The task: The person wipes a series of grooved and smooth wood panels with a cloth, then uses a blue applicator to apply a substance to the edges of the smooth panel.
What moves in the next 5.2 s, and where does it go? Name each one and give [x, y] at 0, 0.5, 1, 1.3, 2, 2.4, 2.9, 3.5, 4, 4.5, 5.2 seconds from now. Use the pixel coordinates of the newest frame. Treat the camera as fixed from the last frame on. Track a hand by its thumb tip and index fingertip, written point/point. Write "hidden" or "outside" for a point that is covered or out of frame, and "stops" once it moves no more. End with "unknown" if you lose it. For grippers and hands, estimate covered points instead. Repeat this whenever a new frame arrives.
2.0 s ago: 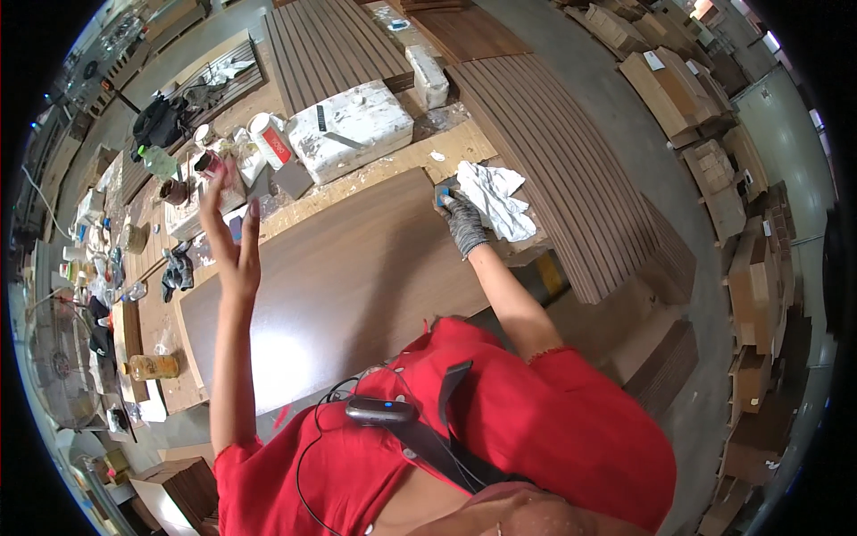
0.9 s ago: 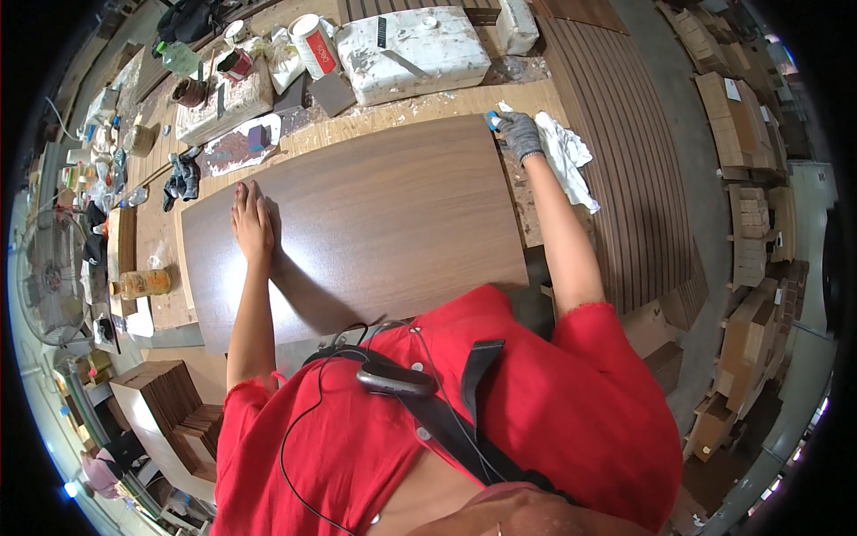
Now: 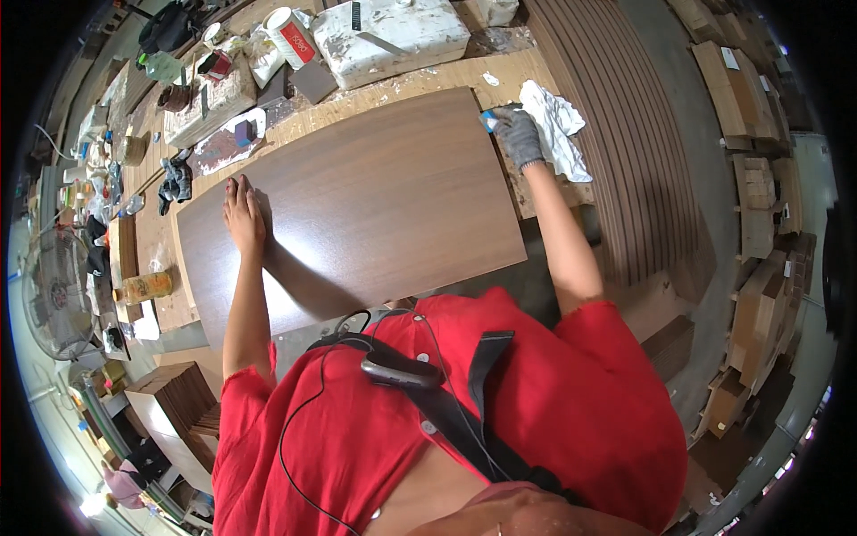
small blue applicator block: [487, 121] [496, 143] [509, 174] [530, 242] [534, 256] [531, 281] [528, 258] [512, 263] [541, 260] [458, 282] [436, 286]
right hand: [489, 123]/[496, 115] [504, 148]/[505, 134] [516, 182]/[520, 163] [531, 242]/[534, 225] [535, 263]/[539, 248] [543, 289]/[529, 277] [519, 262]/[536, 255] [500, 268]/[517, 259] [529, 261]/[547, 255] [452, 287]/[468, 275] [427, 293]/[437, 281]

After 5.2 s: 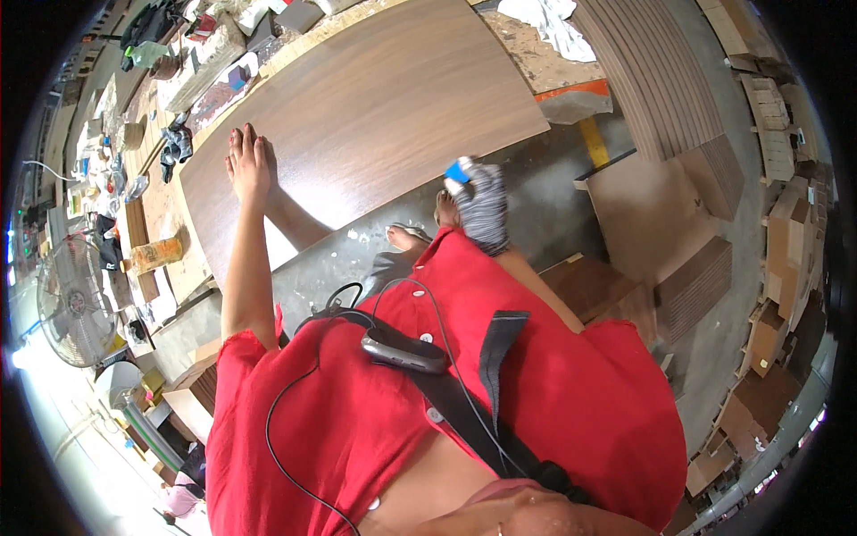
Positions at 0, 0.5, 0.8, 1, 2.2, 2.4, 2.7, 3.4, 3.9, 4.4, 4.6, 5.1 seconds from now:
small blue applicator block: [457, 173] [401, 198] [401, 198] [343, 228] [282, 266] [260, 281] [236, 296] [254, 284] [315, 245] [370, 215] [383, 207] [525, 155]
left hand: [261, 140]/[245, 123] [259, 135]/[249, 120] [222, 193]/[218, 173] [219, 213]/[215, 192] [212, 216]/[216, 196] [210, 216]/[216, 196] [211, 216]/[216, 196] [211, 216]/[215, 196] stops
right hand: [448, 183]/[457, 165] [398, 206]/[407, 187] [392, 203]/[404, 189] [348, 234]/[352, 218] [282, 272]/[279, 256] [264, 289]/[257, 272] [244, 304]/[235, 290] [260, 293]/[250, 279] [312, 253]/[313, 239] [363, 222]/[372, 207] [381, 212]/[390, 195] [513, 156]/[527, 147]

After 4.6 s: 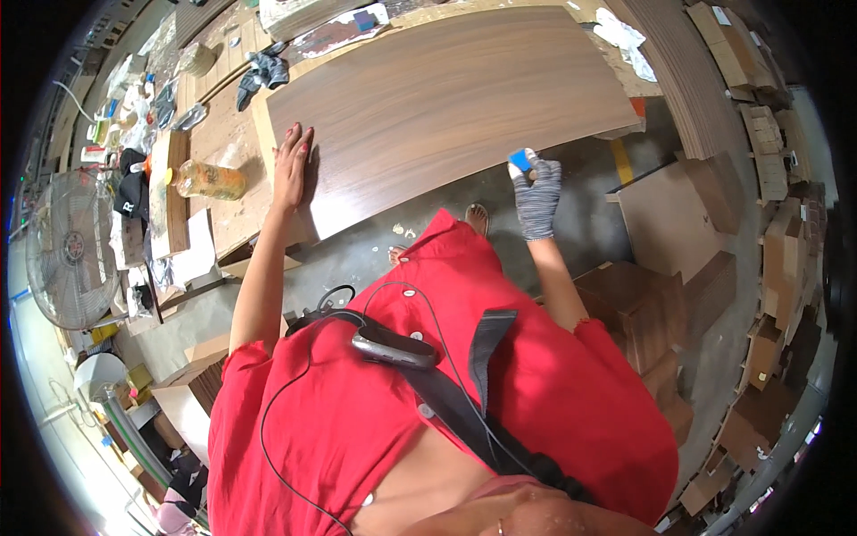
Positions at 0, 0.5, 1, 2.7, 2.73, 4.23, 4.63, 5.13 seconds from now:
small blue applicator block: [520, 161] [619, 142] [533, 113] [387, 90] [388, 90] [391, 92] [343, 102] [331, 130]
white cloth: [623, 40] [623, 40] [623, 40] [612, 123] [609, 126] [590, 133] [543, 145] [478, 169]
left hand: [301, 150]/[308, 131] [305, 149]/[300, 130] [549, 126]/[541, 84] [400, 94]/[378, 81] [401, 94]/[379, 80] [405, 96]/[379, 83] [355, 111]/[339, 93] [338, 137]/[322, 119]
right hand: [516, 167]/[530, 150] [611, 141]/[618, 137] [537, 114]/[514, 119] [609, 129]/[623, 115] [606, 133]/[623, 120] [591, 146]/[603, 127] [554, 158]/[556, 134] [469, 191]/[450, 165]

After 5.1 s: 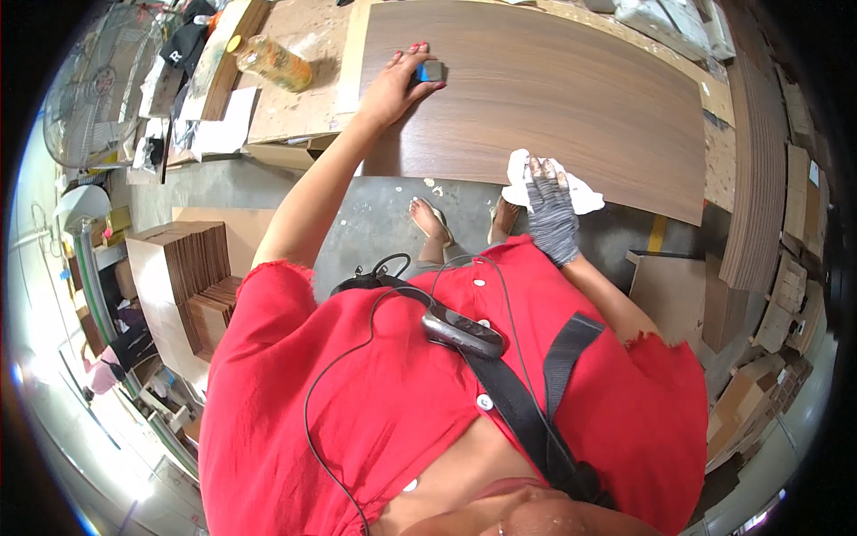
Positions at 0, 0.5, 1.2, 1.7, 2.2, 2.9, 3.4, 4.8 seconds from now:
small blue applicator block: [430, 71] [431, 72] [429, 70] [428, 69] [430, 65] [414, 69] [425, 69] [460, 107]
white cloth: [549, 184] [421, 166] [528, 179] [572, 188] [696, 234] [675, 210] [628, 180] [511, 138]
left hand: [434, 82]/[427, 56] [441, 85]/[428, 57] [435, 84]/[428, 57] [435, 81]/[429, 55] [431, 77]/[431, 48] [421, 80]/[414, 56] [435, 78]/[421, 58] [468, 119]/[447, 74]
right hand: [530, 199]/[527, 166] [386, 190]/[362, 168] [503, 202]/[495, 170] [539, 193]/[544, 168] [689, 227]/[699, 215] [667, 201]/[673, 190] [607, 195]/[610, 163] [483, 98]/[463, 98]

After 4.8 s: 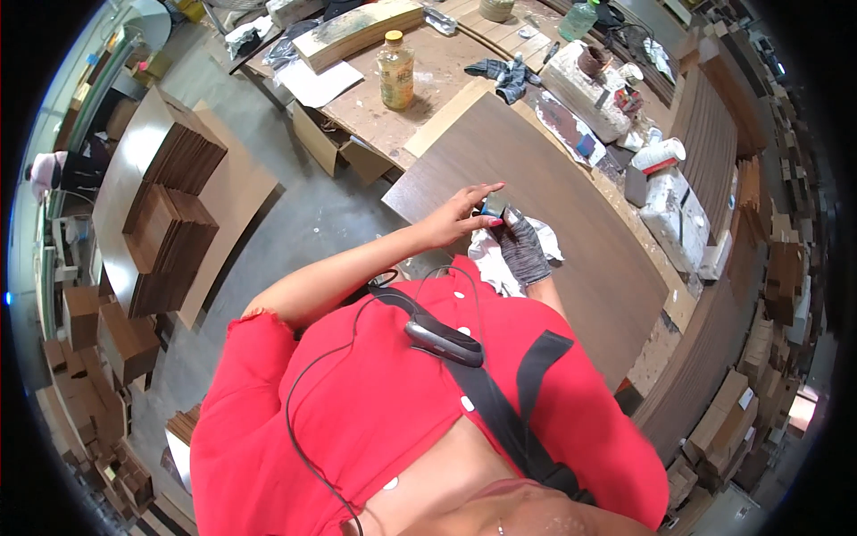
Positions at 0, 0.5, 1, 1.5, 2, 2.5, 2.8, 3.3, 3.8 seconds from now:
small blue applicator block: [491, 210] [538, 191] [408, 172] [387, 188] [399, 174] [381, 189] [396, 180] [418, 156] [427, 144]
white cloth: [509, 255] [515, 259] [506, 207] [505, 198] [505, 200] [505, 195] [504, 197] [509, 222] [510, 225]
left hand: [492, 222]/[501, 183] [514, 247]/[505, 189] [501, 200]/[497, 172] [498, 197]/[495, 171] [498, 196]/[494, 166] [503, 201]/[510, 176] [499, 201]/[504, 177] [498, 204]/[498, 185] [497, 207]/[501, 193]
right hand: [510, 214]/[496, 205] [542, 192]/[529, 188] [412, 177]/[410, 165] [393, 193]/[386, 179] [404, 179]/[398, 167] [392, 191]/[385, 180] [402, 184]/[395, 175] [424, 160]/[420, 150] [433, 146]/[429, 138]

